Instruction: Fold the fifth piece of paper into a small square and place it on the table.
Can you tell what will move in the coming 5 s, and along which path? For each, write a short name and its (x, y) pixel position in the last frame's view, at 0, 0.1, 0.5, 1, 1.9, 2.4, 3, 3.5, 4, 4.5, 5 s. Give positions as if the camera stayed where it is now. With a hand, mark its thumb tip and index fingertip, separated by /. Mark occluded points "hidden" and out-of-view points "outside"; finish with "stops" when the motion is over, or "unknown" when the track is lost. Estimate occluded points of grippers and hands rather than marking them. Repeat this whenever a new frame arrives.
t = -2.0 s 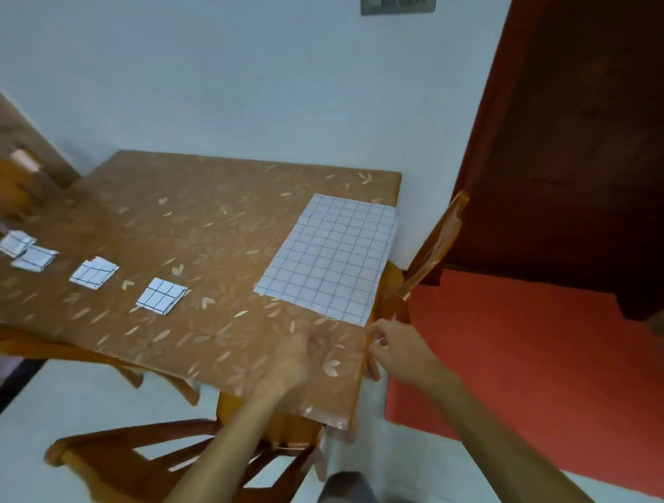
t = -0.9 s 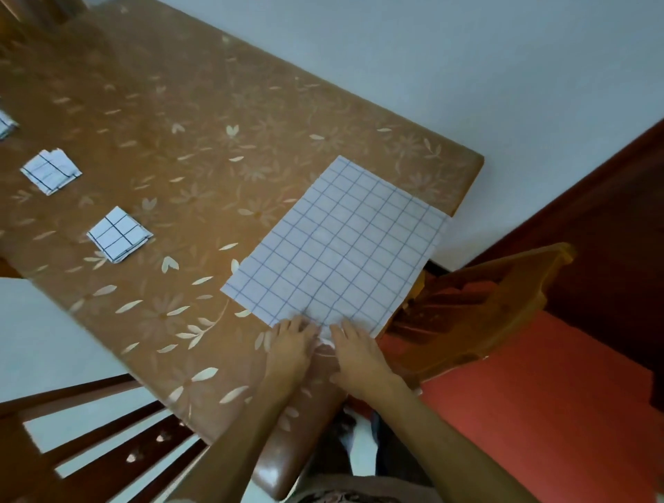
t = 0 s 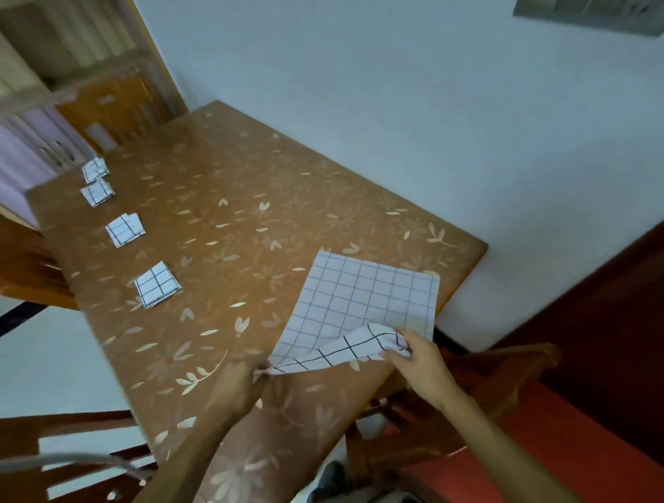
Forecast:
white grid-patterned sheet: (358, 311) (359, 317) (349, 336) (357, 328) (354, 330) (355, 327) (345, 312) (336, 321) (327, 334) (326, 343) (330, 348)
left hand: (264, 377)/(273, 370) (271, 374)/(274, 370) (268, 350)/(264, 352) (292, 331)/(285, 327) (287, 360)/(279, 348) (292, 349)/(276, 337) (341, 393)/(337, 359) (325, 367)/(336, 358) (301, 370)/(298, 382) (286, 357)/(291, 366) (287, 357)/(289, 360)
right hand: (380, 351)/(382, 338) (390, 344)/(392, 337) (408, 361)/(416, 325) (421, 341)/(435, 330) (430, 364)/(443, 349) (410, 357)/(421, 350) (386, 333)/(394, 348) (374, 339)/(371, 352) (369, 343)/(370, 325) (375, 354)/(375, 358) (374, 356)/(376, 366)

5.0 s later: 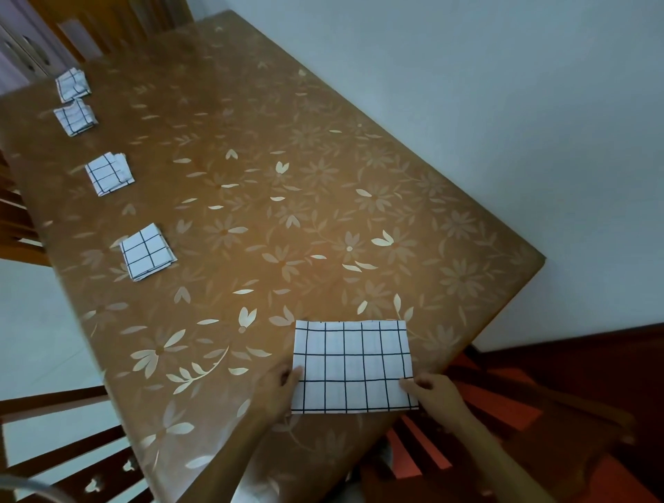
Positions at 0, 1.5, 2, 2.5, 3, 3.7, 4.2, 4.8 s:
white grid-patterned sheet: (352, 366) (350, 351) (343, 353) (339, 353) (341, 354) (338, 365) (344, 384) (349, 381)
left hand: (299, 366)/(300, 366) (329, 384)/(327, 354) (331, 373)/(326, 349) (329, 369)/(324, 330) (331, 369)/(326, 329) (320, 338)/(310, 313) (307, 373)/(307, 377) (289, 399)/(296, 389)
right hand: (401, 383)/(402, 394) (397, 368)/(402, 377) (355, 351)/(355, 330) (342, 356)/(354, 324) (368, 364)/(384, 334) (368, 381)/(367, 353) (390, 408)/(373, 377) (382, 405)/(386, 411)

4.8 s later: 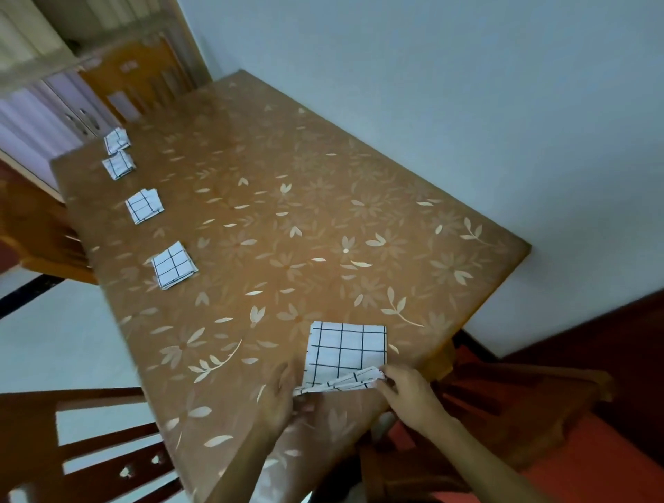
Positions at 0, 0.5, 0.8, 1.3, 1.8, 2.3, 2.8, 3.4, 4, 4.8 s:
white grid-patterned sheet: (344, 359) (346, 351) (346, 351) (346, 351) (347, 349) (346, 350) (352, 352) (346, 352) (356, 349) (357, 363)
left hand: (290, 375)/(298, 368) (305, 378)/(301, 384) (308, 370)/(302, 381) (335, 362)/(335, 349) (343, 356)/(345, 330) (347, 356)/(344, 325) (347, 355)/(344, 328) (353, 338)/(340, 308) (339, 342)/(342, 343) (324, 345)/(337, 344)
right hand: (375, 379)/(380, 386) (383, 357)/(383, 347) (381, 357)/(385, 343) (382, 354)/(390, 337) (350, 363)/(351, 339) (366, 351)/(380, 327) (382, 369)/(398, 350) (378, 362)/(378, 361) (382, 349)/(378, 341) (381, 349)/(382, 347)

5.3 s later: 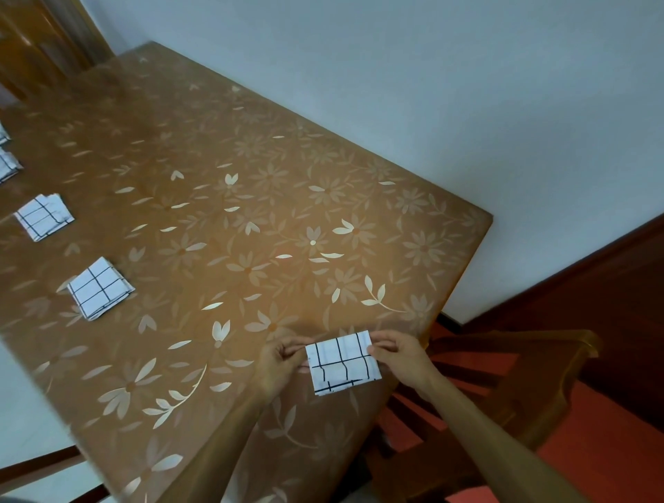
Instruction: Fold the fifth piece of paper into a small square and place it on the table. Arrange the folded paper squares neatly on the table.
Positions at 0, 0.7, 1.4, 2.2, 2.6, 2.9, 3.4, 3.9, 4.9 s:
white grid-patterned sheet: (342, 362) (347, 364) (344, 367) (341, 365) (347, 361) (344, 373) outside outside outside
left hand: (306, 351)/(315, 345) (338, 391)/(343, 365) (338, 385)/(332, 360) (342, 397)/(338, 361) (341, 368)/(340, 352) (336, 352)/(330, 363) outside outside outside
right hand: (370, 349)/(367, 338) (364, 339)/(361, 331) (352, 372)/(357, 337) (355, 379)/(355, 348) (353, 365)/(363, 345) (347, 373)/(357, 371) (333, 471)/(332, 452) outside outside

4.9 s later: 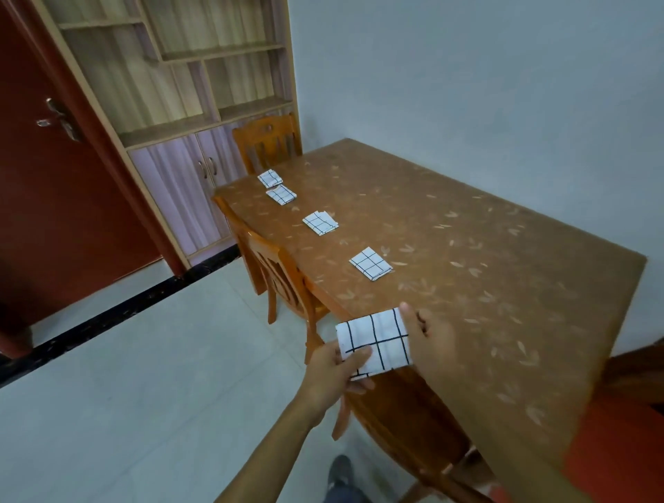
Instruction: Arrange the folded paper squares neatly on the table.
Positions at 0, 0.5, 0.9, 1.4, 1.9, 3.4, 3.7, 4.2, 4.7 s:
white grid-patterned sheet: (373, 343) (329, 269) (341, 266) (357, 262) (405, 289) (399, 286) stops
left hand: (369, 345)/(369, 335) (318, 269)/(320, 260) (329, 260)/(336, 258) (351, 250)/(356, 244) (382, 265)/(391, 260) (358, 252)/(361, 247) (352, 247)/(354, 248) (317, 220)/(317, 216) (313, 221)/(317, 220)
right hand: (405, 306)/(414, 337) (348, 253)/(350, 255) (351, 253)/(348, 251) (362, 253)/(360, 253) (404, 288)/(401, 294) (372, 257)/(381, 256) (368, 255)/(377, 254) (328, 223)/(332, 225) (324, 231)/(335, 232)

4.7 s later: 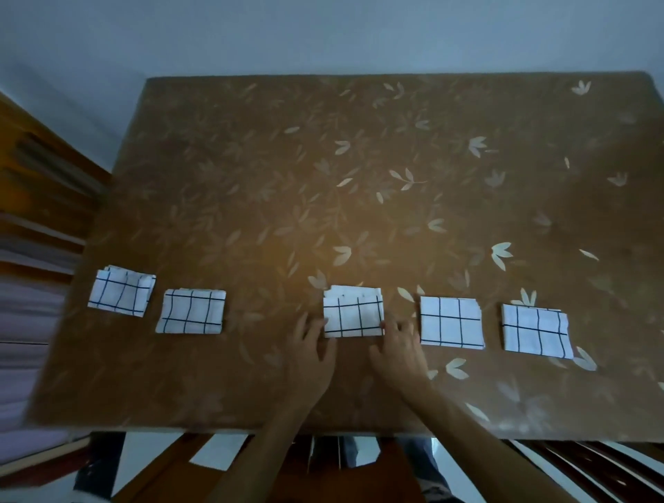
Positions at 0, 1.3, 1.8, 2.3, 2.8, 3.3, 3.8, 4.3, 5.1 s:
folded white grid-patterned square: (192, 311) (276, 307) (275, 308) stops
folded white grid-patterned square: (121, 291) (121, 291) (121, 291) (121, 291) (121, 291) (121, 291) (136, 292) (209, 302) (209, 305)
left hand: (330, 336)/(325, 321) (274, 321)/(274, 299) (279, 323)/(273, 295) (279, 327)/(276, 300) (277, 327)/(277, 295) (237, 333)/(230, 301) (107, 301)/(114, 292) (180, 318)/(183, 309) (192, 321)/(193, 290)
right hand: (375, 343)/(381, 323) (278, 340)/(286, 313) (279, 348)/(291, 314) (298, 307)/(300, 309) (278, 313)/(285, 292) (280, 324)/(286, 295) (127, 312)/(143, 295) (215, 319)/(220, 305) (188, 313)/(220, 293)

